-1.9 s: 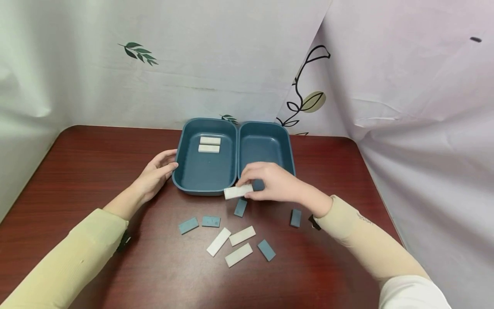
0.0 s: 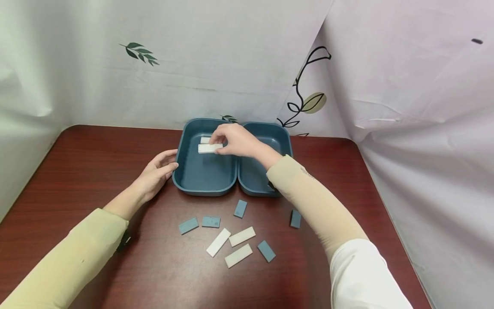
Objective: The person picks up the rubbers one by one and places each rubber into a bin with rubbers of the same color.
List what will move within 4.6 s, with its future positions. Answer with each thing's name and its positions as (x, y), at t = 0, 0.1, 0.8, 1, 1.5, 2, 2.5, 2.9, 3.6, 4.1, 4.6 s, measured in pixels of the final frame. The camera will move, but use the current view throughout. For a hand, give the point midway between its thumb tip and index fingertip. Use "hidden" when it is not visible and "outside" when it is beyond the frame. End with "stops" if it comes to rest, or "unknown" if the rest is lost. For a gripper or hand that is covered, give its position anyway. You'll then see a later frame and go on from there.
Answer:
right hand: (207, 148) (206, 148) (204, 153) (203, 153) (202, 155) (202, 156) (203, 157) (204, 158) (204, 158) (203, 156) (202, 154)

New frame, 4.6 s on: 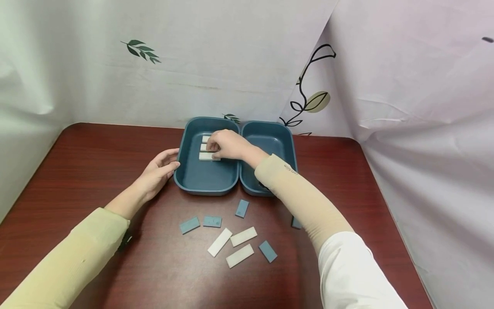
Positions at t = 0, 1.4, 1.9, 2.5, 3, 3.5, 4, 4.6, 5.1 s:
white rectangular eraser: (244, 236) (244, 236) (244, 236) (244, 236) (244, 236) (244, 235) (244, 236) (243, 235) (236, 225)
right hand: (204, 153) (230, 190) (236, 211) (238, 231) (240, 238) (242, 239) (241, 240) (240, 238) (234, 228)

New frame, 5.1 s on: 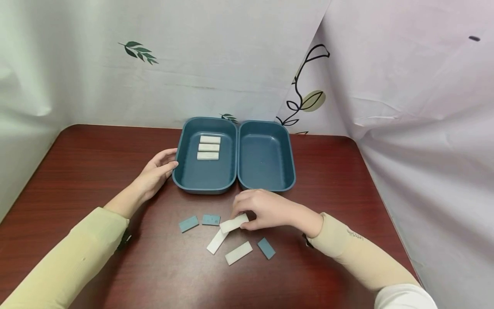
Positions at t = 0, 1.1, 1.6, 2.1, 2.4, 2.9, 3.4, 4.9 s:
white rectangular eraser: (234, 223) (219, 182) (214, 171) (210, 166) stops
right hand: (232, 226) (217, 183) (210, 172) (206, 165) stops

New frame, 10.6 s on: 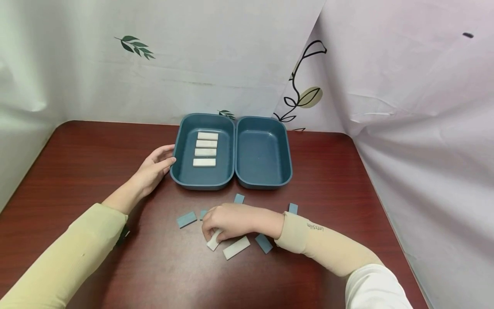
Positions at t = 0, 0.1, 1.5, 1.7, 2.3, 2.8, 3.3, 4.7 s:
white rectangular eraser: (216, 238) (214, 236) (202, 176) (205, 173) stops
right hand: (208, 244) (206, 243) (191, 177) (193, 173) stops

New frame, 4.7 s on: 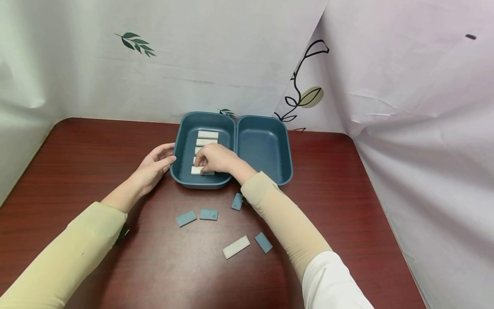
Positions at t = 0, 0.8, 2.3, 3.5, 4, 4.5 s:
right hand: (192, 171) (195, 168) (222, 239) (234, 252) (233, 252) (231, 248)

